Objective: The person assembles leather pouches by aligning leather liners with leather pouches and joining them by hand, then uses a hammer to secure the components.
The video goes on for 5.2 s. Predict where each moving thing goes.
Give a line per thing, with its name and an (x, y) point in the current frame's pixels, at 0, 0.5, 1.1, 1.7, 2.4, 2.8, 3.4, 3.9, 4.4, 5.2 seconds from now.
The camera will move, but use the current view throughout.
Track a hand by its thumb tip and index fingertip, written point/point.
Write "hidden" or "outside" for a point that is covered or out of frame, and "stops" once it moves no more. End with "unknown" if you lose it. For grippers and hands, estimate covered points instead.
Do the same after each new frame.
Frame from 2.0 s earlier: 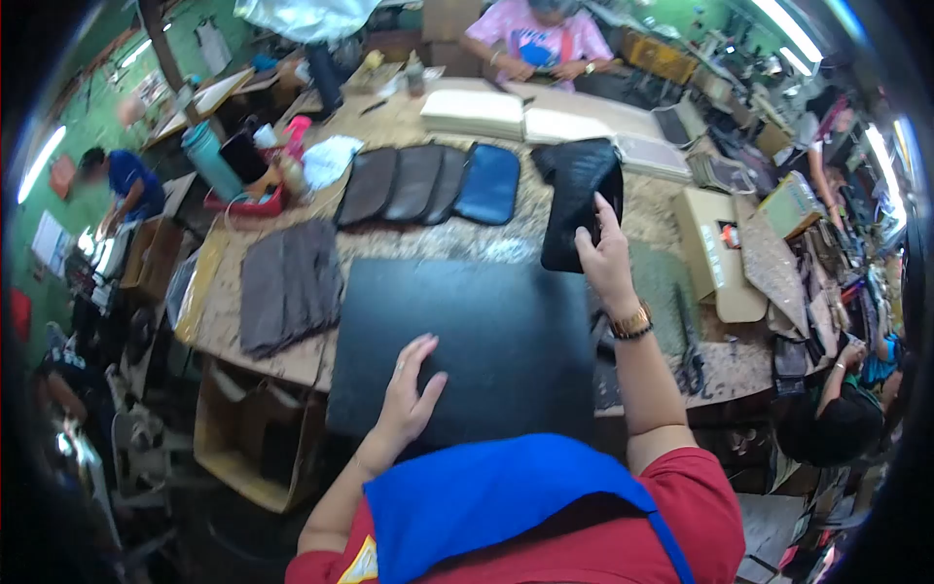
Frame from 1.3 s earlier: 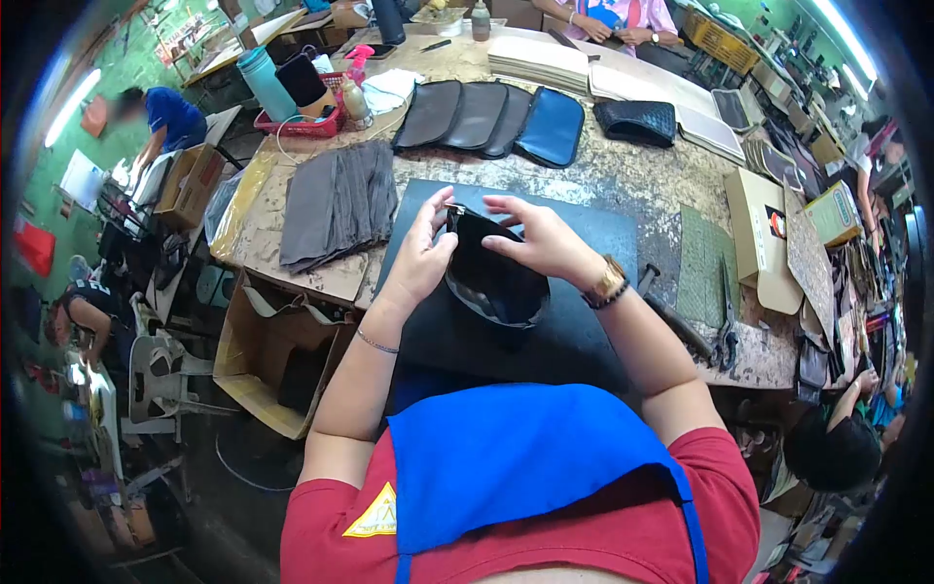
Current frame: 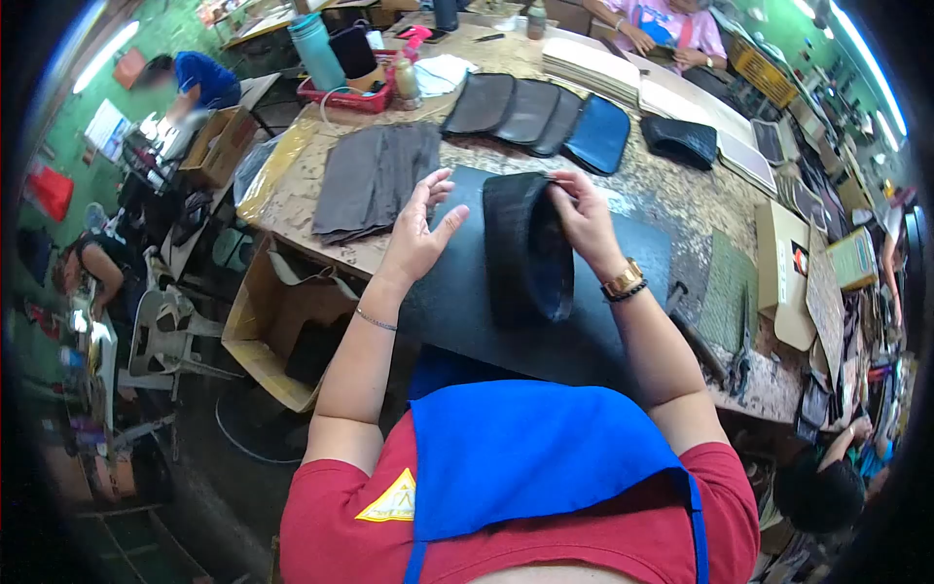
black woven leather pouch: (525, 251) (518, 236) (518, 236) (518, 236) (518, 236) (518, 236) (518, 236) (521, 265) (512, 270) (526, 288)
brown pouch liner: (350, 184) (350, 184) (353, 162) (544, 15) (557, 245) (557, 267) (629, 193) (635, 222) (505, 217) (507, 241)
left hand: (463, 210)/(448, 177) (363, 203)/(355, 200) (357, 203)/(347, 189) (366, 213)/(358, 190) (555, 283)/(547, 269) (526, 264)/(536, 257) (624, 270)/(664, 257) (525, 201)/(519, 180) (471, 203)/(475, 168) (498, 236)/(495, 220)
right hand: (548, 194)/(546, 180) (454, 193)/(448, 174) (363, 189)/(361, 184) (590, 8)/(582, 12) (552, 277)/(570, 275) (602, 272)/(612, 271) (693, 264)/(641, 195) (673, 211)/(660, 191) (533, 249)/(537, 249) (524, 240)/(526, 242)

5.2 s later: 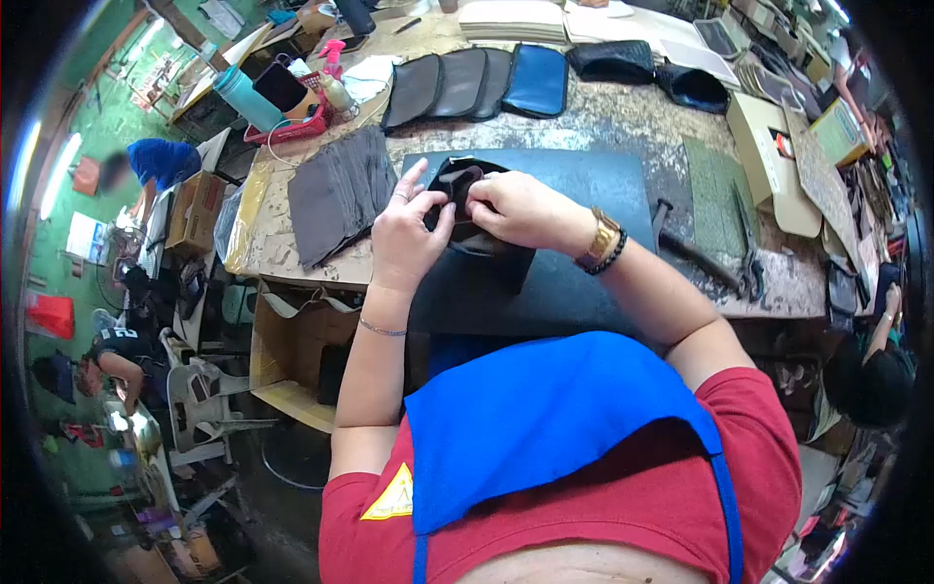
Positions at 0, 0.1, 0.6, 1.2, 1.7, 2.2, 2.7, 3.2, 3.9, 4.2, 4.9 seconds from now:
black woven leather pouch: (485, 251) (486, 243) (485, 244) (492, 253) (478, 268) (467, 264) (457, 287) (469, 287) (468, 286) (471, 284) (462, 187)
brown pouch liner: (470, 212) (471, 216) (483, 216) (487, 242) (475, 257) (465, 253) (457, 254) (466, 273) (465, 270) (469, 271) (461, 178)
left hand: (450, 209)/(441, 195) (446, 209)/(440, 198) (437, 215)/(456, 196) (454, 214)/(453, 213) (439, 234)/(431, 236) (423, 222)/(409, 222) (423, 236)/(430, 223) (430, 243)/(433, 238) (433, 242)/(430, 236) (434, 244)/(424, 238) (407, 224)/(384, 196)
right hand: (472, 205)/(479, 206) (472, 192)/(478, 182) (485, 193)/(483, 187) (479, 214)/(478, 208) (464, 219)/(468, 215) (444, 208)/(451, 201) (451, 220)/(460, 213) (457, 237)/(460, 227) (460, 220)/(462, 214) (457, 229)/(456, 221) (505, 132)/(503, 101)

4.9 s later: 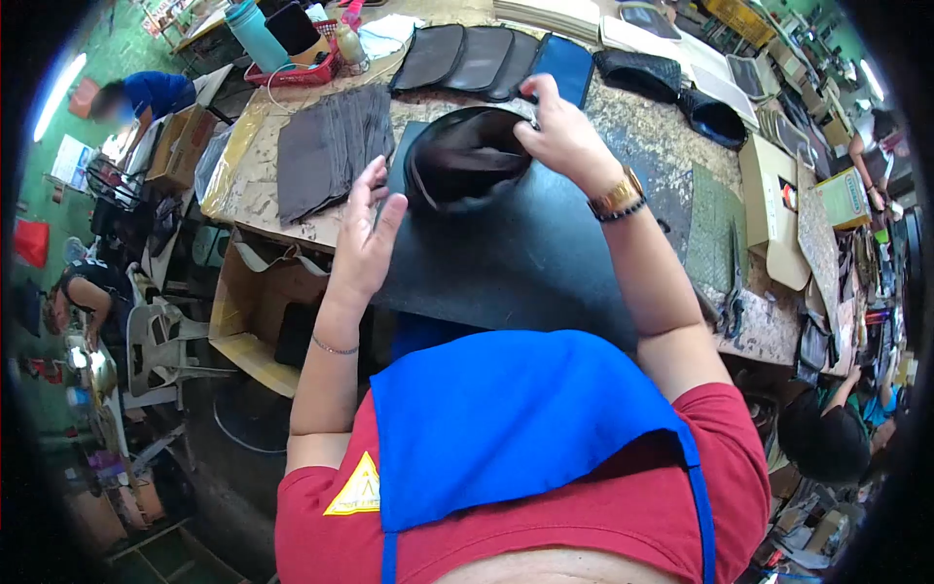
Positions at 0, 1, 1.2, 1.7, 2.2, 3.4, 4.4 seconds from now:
black woven leather pouch: (467, 168) (470, 249) (476, 243) (480, 247) (471, 250) (472, 249) (457, 251)
brown pouch liner: (467, 158) (472, 252) (477, 246) (476, 240) (466, 244) (465, 245) (457, 244)
left hand: (402, 197)/(382, 162) (456, 226)/(446, 202) (459, 231)/(446, 211) (450, 219)/(449, 212) (440, 206)/(436, 208) (452, 188)/(452, 182) (463, 174)/(457, 176)
right hand: (524, 120)/(529, 88) (486, 199)/(484, 193) (491, 218)/(503, 208) (492, 203)/(490, 193) (473, 195)/(479, 187) (466, 191)/(475, 183) (484, 186)/(494, 181)

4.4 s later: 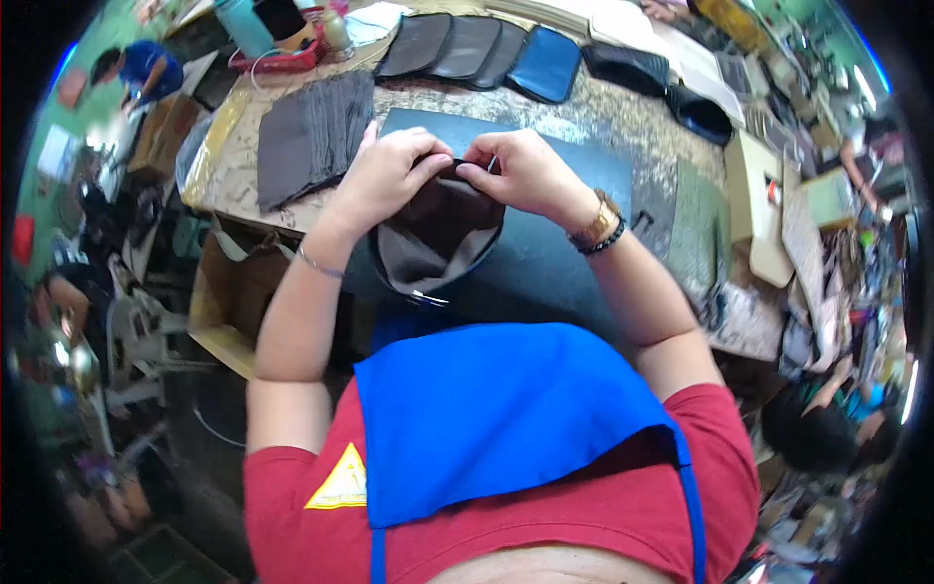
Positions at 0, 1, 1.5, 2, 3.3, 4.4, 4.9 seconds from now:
black woven leather pouch: (438, 238) (447, 228) (454, 225) (413, 199) (410, 201) (444, 242) (446, 247)
brown pouch liner: (438, 231) (456, 208) (462, 203) (428, 179) (419, 175) (453, 233) (453, 236)
left hand: (445, 160)/(439, 162) (437, 166)/(427, 161) (442, 194)/(436, 177) (407, 159)/(400, 154) (416, 158)/(403, 164) (460, 207)/(448, 202) (453, 205)/(445, 203)
right hand: (467, 172)/(477, 168) (467, 160)/(466, 150) (476, 148)/(479, 142) (460, 162)/(466, 166) (455, 161)/(464, 165) (481, 217)/(490, 221) (480, 216)/(485, 218)

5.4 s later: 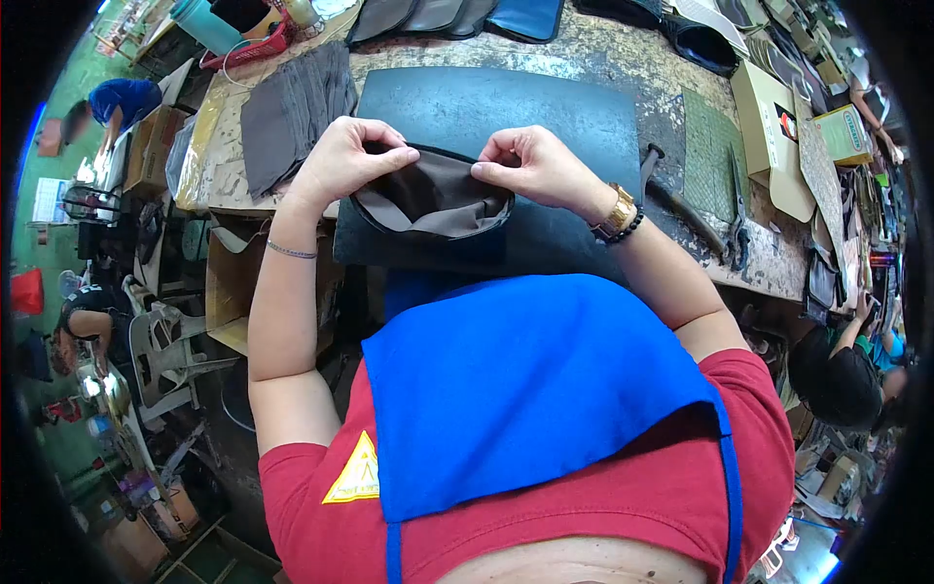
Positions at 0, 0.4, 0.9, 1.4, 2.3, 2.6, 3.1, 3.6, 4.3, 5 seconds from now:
black woven leather pouch: (432, 207) (435, 211) (436, 212) (437, 212) (442, 217) (441, 217) (440, 215) (442, 216) (473, 161) (478, 206)
brown pouch liner: (433, 196) (437, 204) (436, 205) (436, 204) (442, 210) (441, 211) (441, 208) (444, 206) (473, 161) (475, 209)
left hand: (413, 155)/(403, 158) (418, 160)/(409, 161) (412, 156)/(407, 158) (410, 156)/(403, 162) (406, 162)/(400, 160) (411, 163)/(407, 157) (397, 171)/(388, 145) (398, 172)/(406, 127) (428, 172)/(411, 140) (423, 177)/(426, 158)
right hand: (474, 172)/(484, 178) (463, 171)/(468, 172) (462, 167)/(465, 170) (452, 163)/(459, 164) (433, 164)/(438, 163) (425, 165)/(428, 156) (429, 160)/(434, 153) (423, 164)/(422, 158) (518, 165)/(520, 135) (462, 165)/(466, 151)

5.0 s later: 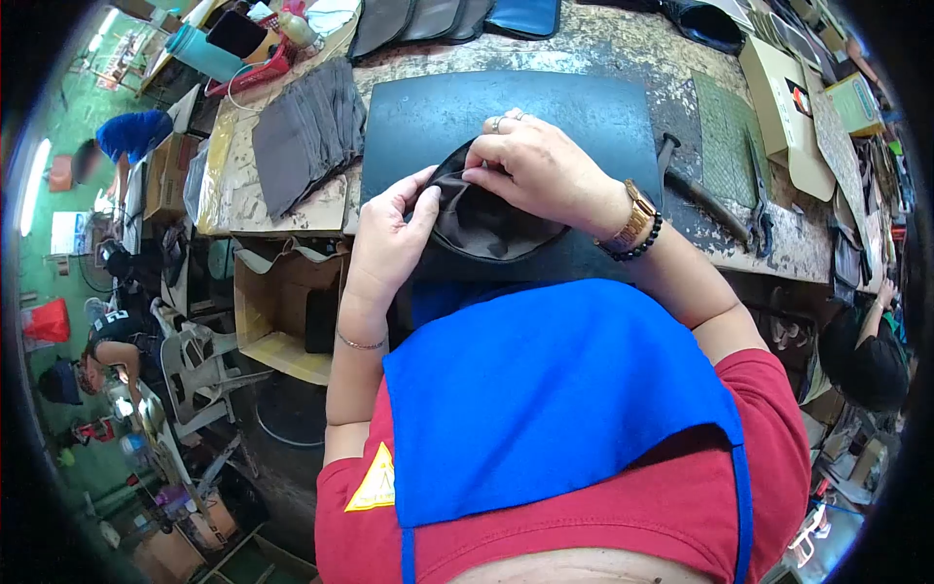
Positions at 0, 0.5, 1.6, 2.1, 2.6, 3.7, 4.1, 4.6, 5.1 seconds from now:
black woven leather pouch: (493, 216) (491, 210) (490, 222) (489, 203) (494, 207) (442, 173) (441, 173) (446, 180) (469, 181)
brown pouch liner: (490, 219) (485, 209) (487, 222) (485, 205) (488, 203) (439, 174) (439, 176) (444, 184) (467, 180)
left hand: (436, 191)/(437, 171) (434, 183)/(437, 137) (456, 177)/(449, 135) (450, 168)/(464, 122) (457, 176)/(472, 124) (407, 132)/(397, 111) (409, 131)/(403, 103) (415, 138)/(422, 97) (437, 150)/(448, 96)
right hand: (473, 177)/(476, 161) (473, 165)/(482, 158) (471, 171)/(482, 161) (508, 166)/(521, 161) (513, 156)/(522, 154) (422, 122)/(429, 117) (451, 130)/(462, 122) (461, 144)/(476, 135) (484, 119)/(497, 115)

